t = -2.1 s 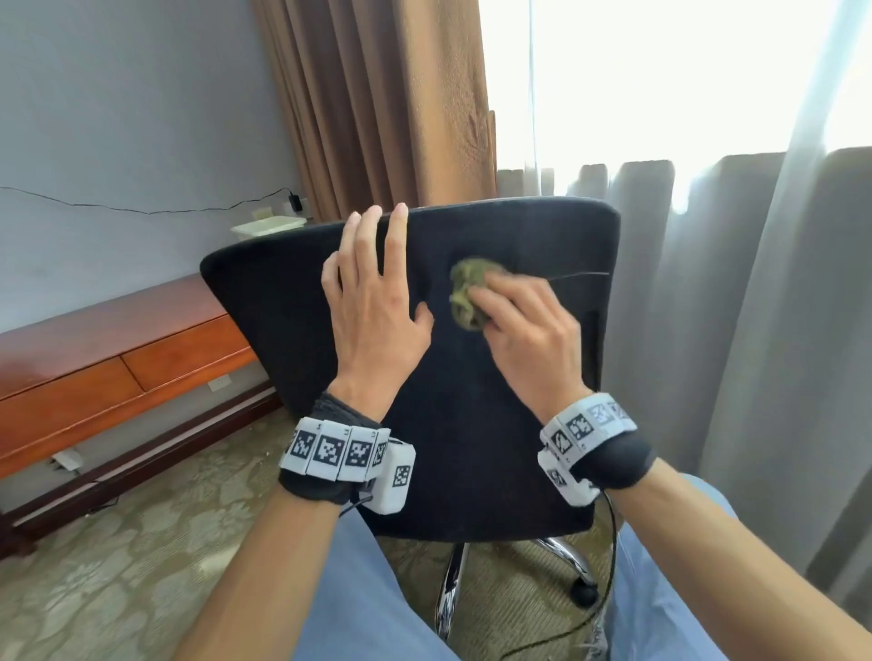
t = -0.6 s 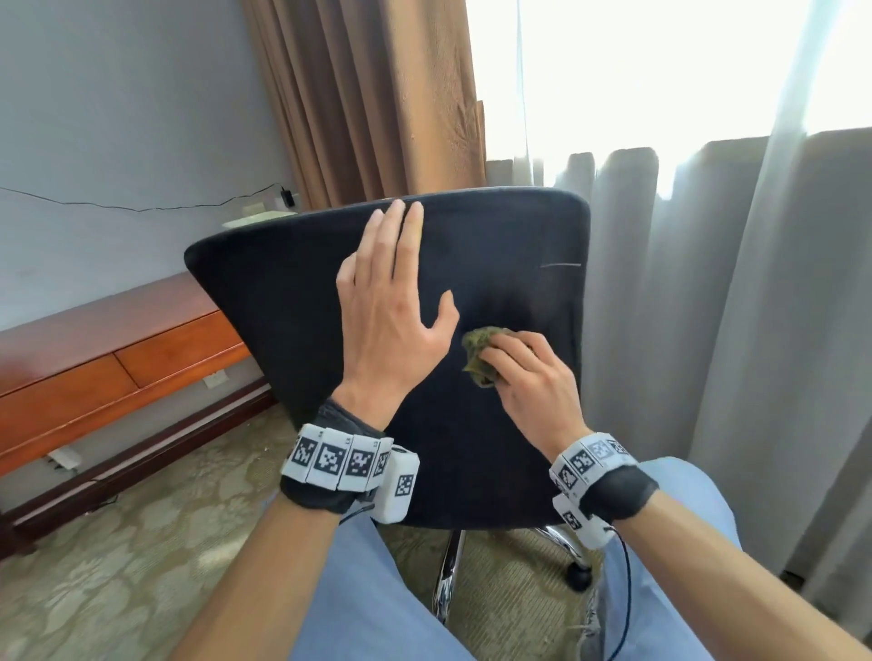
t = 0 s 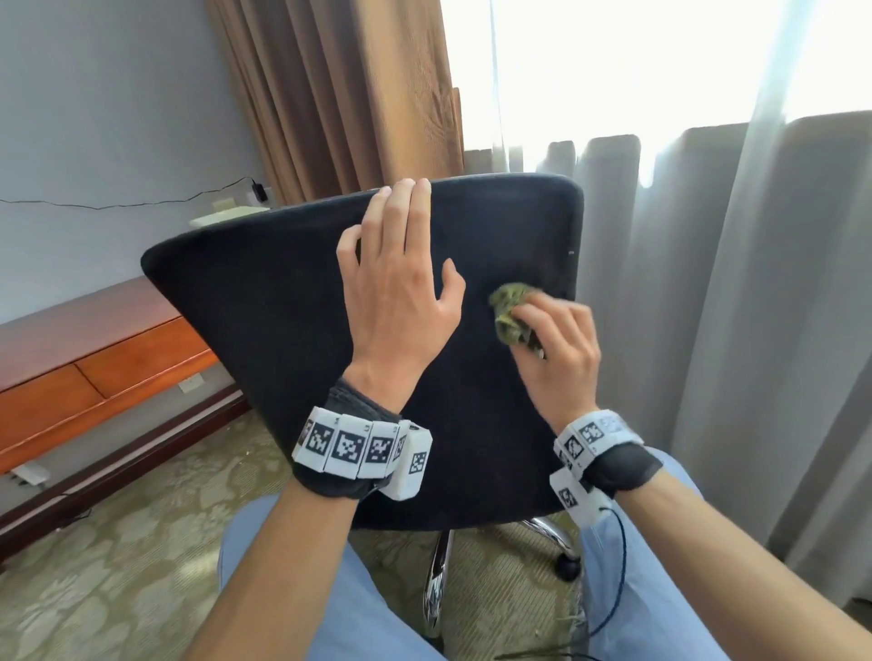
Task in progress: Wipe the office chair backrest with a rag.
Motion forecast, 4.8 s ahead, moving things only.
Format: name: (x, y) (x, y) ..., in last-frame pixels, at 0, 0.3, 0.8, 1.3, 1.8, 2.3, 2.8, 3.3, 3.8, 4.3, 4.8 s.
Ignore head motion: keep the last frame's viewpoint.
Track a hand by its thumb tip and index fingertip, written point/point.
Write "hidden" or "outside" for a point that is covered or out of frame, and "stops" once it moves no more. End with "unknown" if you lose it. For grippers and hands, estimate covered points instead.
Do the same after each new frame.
green rag: (512, 312) (574, 249) (556, 296) (429, 147) (276, 196) (432, 169) (409, 229) (531, 219) (585, 174) (494, 181) (386, 181)
black office chair: (422, 375) (432, 370) (433, 376) (405, 382) (417, 381) (438, 397) (483, 421) (517, 371) (499, 282) (440, 264) (391, 281)
left hand: (445, 260)/(416, 187) (457, 255)/(429, 187) (381, 279)/(330, 202) (249, 293)/(166, 253) (209, 295)/(153, 248) (269, 302)/(251, 249) (344, 306)/(351, 226) (409, 281)/(429, 225) (458, 208)/(467, 171) (386, 197)/(391, 165) (281, 210)/(278, 176)
right hand: (519, 323)/(520, 313) (577, 259)/(588, 239) (559, 311)/(562, 289) (448, 167)/(437, 139) (327, 220)/(303, 187) (455, 192)/(443, 155) (425, 236)/(414, 200) (555, 229)/(545, 209) (597, 185)/(590, 165) (504, 191)/(493, 170) (393, 190)/(383, 167)

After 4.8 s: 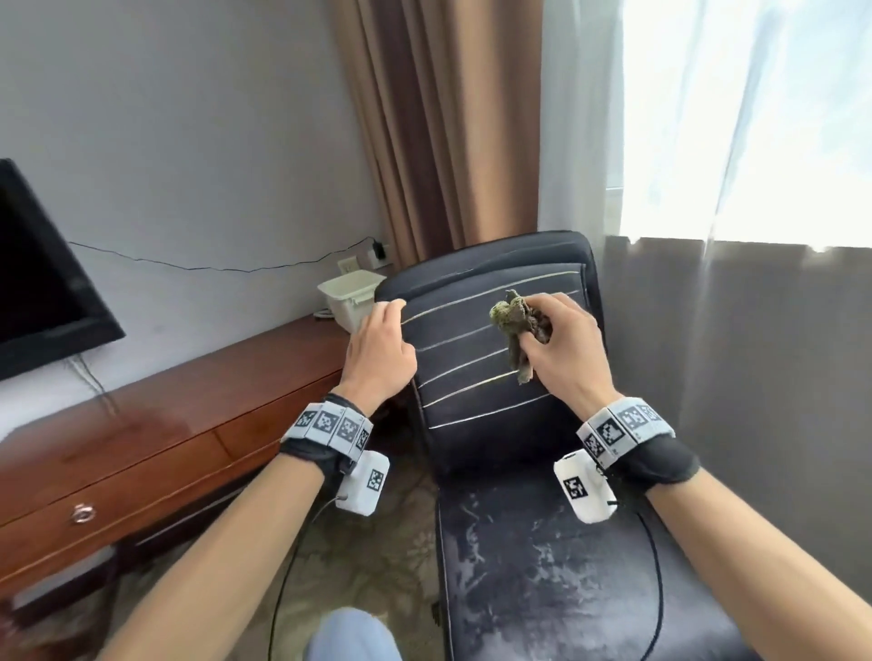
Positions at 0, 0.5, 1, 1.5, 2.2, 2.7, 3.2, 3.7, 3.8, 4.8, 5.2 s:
green rag: (516, 324) (408, 343) (329, 327) (298, 358) (318, 329) (351, 303) (387, 276) (398, 274) (429, 261) (400, 279) (352, 338)
black office chair: (511, 429) (459, 419) (446, 430) (424, 404) (422, 423) (417, 430) (428, 410) (458, 394) (460, 388) (459, 390) (467, 380)
left hand: (398, 344)/(398, 305) (337, 344)/(332, 313) (292, 364)/(308, 341) (263, 386)/(288, 356) (275, 358)/(291, 342) (303, 345)/(299, 340) (337, 340)/(314, 326) (379, 312)/(347, 297) (379, 302)/(351, 294) (350, 301)/(351, 292) (330, 309)/(341, 295)
right hand: (524, 335)/(515, 310) (412, 353)/(415, 337) (330, 335)/(334, 318) (321, 378)/(304, 360) (336, 342)/(319, 318) (368, 316)/(362, 303) (406, 290)/(396, 285) (421, 284)/(406, 271) (451, 272)/(437, 261) (406, 296)/(403, 287) (373, 355)/(363, 349)

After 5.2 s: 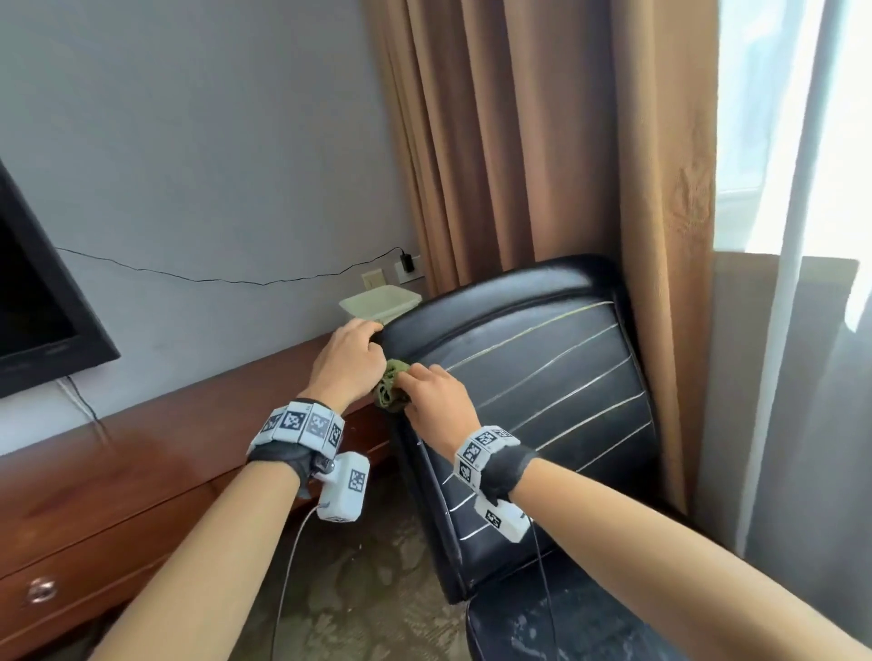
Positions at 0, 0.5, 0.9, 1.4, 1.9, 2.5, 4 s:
green rag: (392, 384) (389, 377) (406, 430) (406, 357) (436, 432) (434, 391) (503, 377)
black office chair: (552, 450) (539, 445) (539, 459) (538, 459) (540, 461) (530, 460) (574, 458)
left hand: (366, 346)/(378, 325) (352, 368)/(372, 335) (367, 378)/(389, 350) (372, 396)/(393, 383) (376, 401)/(397, 372) (415, 435)/(399, 382) (434, 411)/(429, 360)
right hand: (421, 409)/(407, 400) (422, 392)/(397, 368) (437, 446)/(418, 429) (440, 371)/(413, 337) (461, 439)/(438, 419) (464, 413)/(444, 396) (533, 391)/(509, 379)

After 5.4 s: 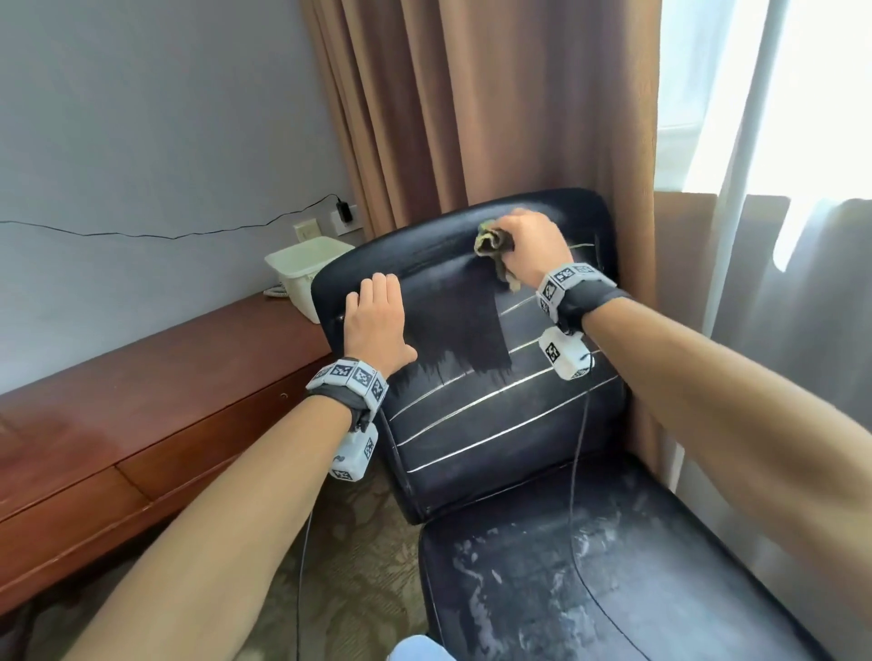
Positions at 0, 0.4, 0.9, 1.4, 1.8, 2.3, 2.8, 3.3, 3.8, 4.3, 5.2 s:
green rag: (493, 245) (490, 323) (530, 253) (515, 355) (536, 288) (536, 299) (557, 303) (570, 258) (584, 366) (588, 233) (591, 354)
black office chair: (504, 409) (496, 418) (498, 416) (492, 420) (494, 423) (490, 419) (490, 423) (485, 414) (489, 426) (485, 415) (484, 422)
right hand: (514, 256)/(489, 236) (513, 345)/(498, 331) (548, 267)/(534, 246) (536, 375)/(521, 361) (558, 300)/(537, 280) (559, 321)/(541, 304) (581, 312)/(558, 292) (578, 276)/(573, 255) (601, 383)/(584, 361) (601, 247)/(586, 236) (597, 377)/(588, 347)

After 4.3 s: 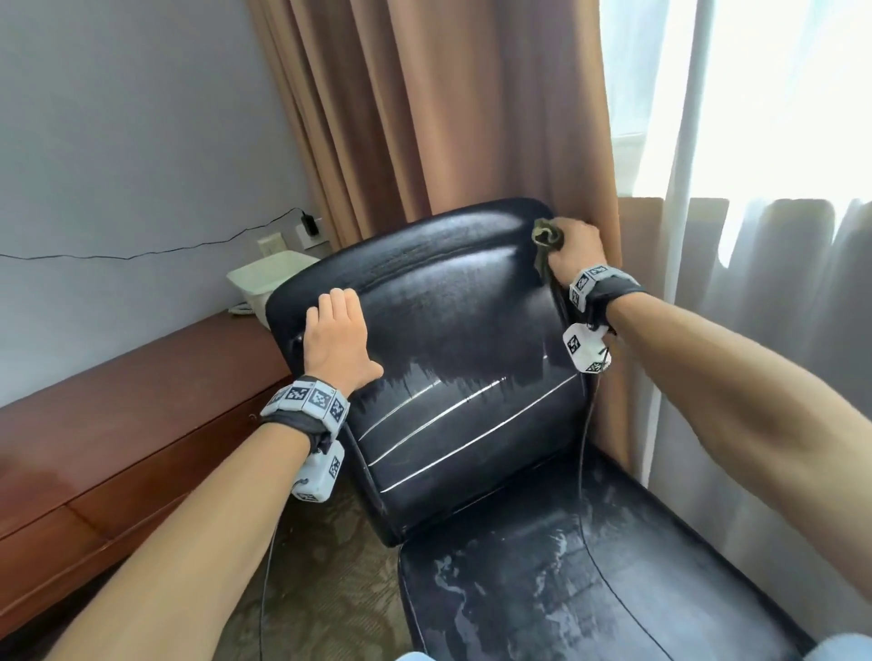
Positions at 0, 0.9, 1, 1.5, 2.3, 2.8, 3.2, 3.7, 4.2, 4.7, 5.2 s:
green rag: (546, 238) (557, 356) (513, 346) (303, 349) (342, 434) (361, 459) (384, 415) (393, 464) (387, 351) (413, 455) (409, 349)
left hand: (374, 374)/(343, 314) (373, 377)/(342, 319) (370, 366)/(343, 317) (223, 364)/(251, 330) (296, 368)/(309, 340) (312, 373)/(310, 343) (341, 392)/(312, 334) (349, 395)/(309, 331) stops
right hand: (559, 251)/(545, 242) (564, 377)/(554, 349) (527, 365)/(512, 335) (335, 370)/(313, 349) (371, 439)/(346, 422) (390, 468)/(363, 452) (416, 422)/(382, 400) (423, 480)/(396, 458) (413, 364)/(390, 342) (434, 470)/(417, 449) (435, 369)/(415, 344)

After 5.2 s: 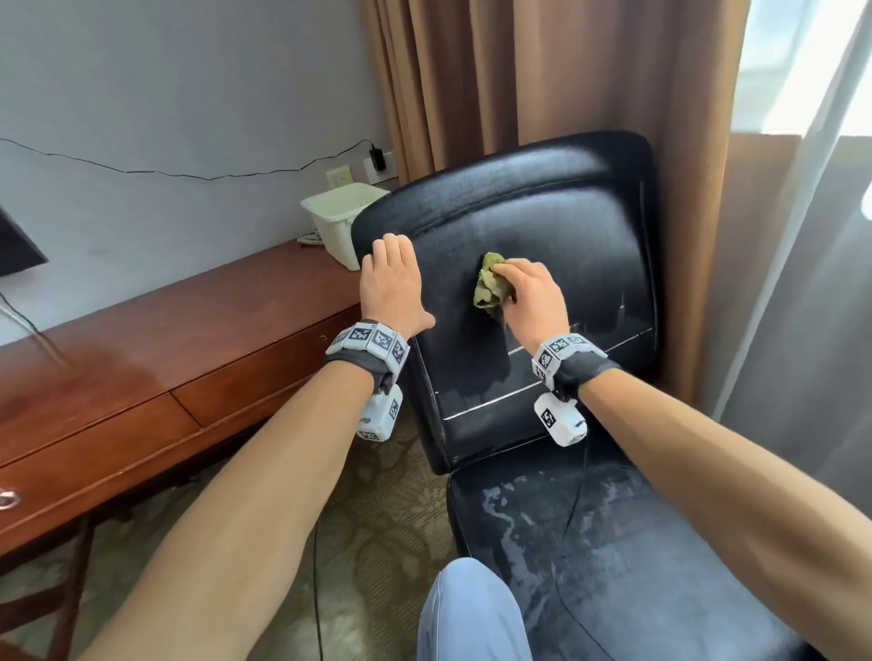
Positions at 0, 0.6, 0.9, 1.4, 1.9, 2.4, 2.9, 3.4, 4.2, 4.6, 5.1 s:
green rag: (490, 282) (517, 328) (514, 318) (541, 364) (542, 343) (587, 321) (560, 381) (639, 291) (664, 327) (620, 344) (583, 413)
left hand: (432, 322)/(396, 254) (433, 322)/(395, 250) (433, 323)/(396, 253) (455, 331)/(455, 266) (486, 331)/(505, 256) (490, 338)/(505, 259) (488, 338)/(503, 260) (488, 336)/(505, 258) (489, 336)/(507, 258) (487, 338)/(505, 258) (495, 340)/(506, 265)
right hand: (515, 305)/(496, 278) (535, 342)/(519, 314) (532, 340)/(518, 318) (557, 377)/(543, 351) (552, 358)/(546, 336) (602, 332)/(592, 308) (572, 403)/(565, 383) (646, 305)/(648, 281) (673, 348)/(672, 320) (619, 367)/(618, 350) (584, 415)/(586, 419)

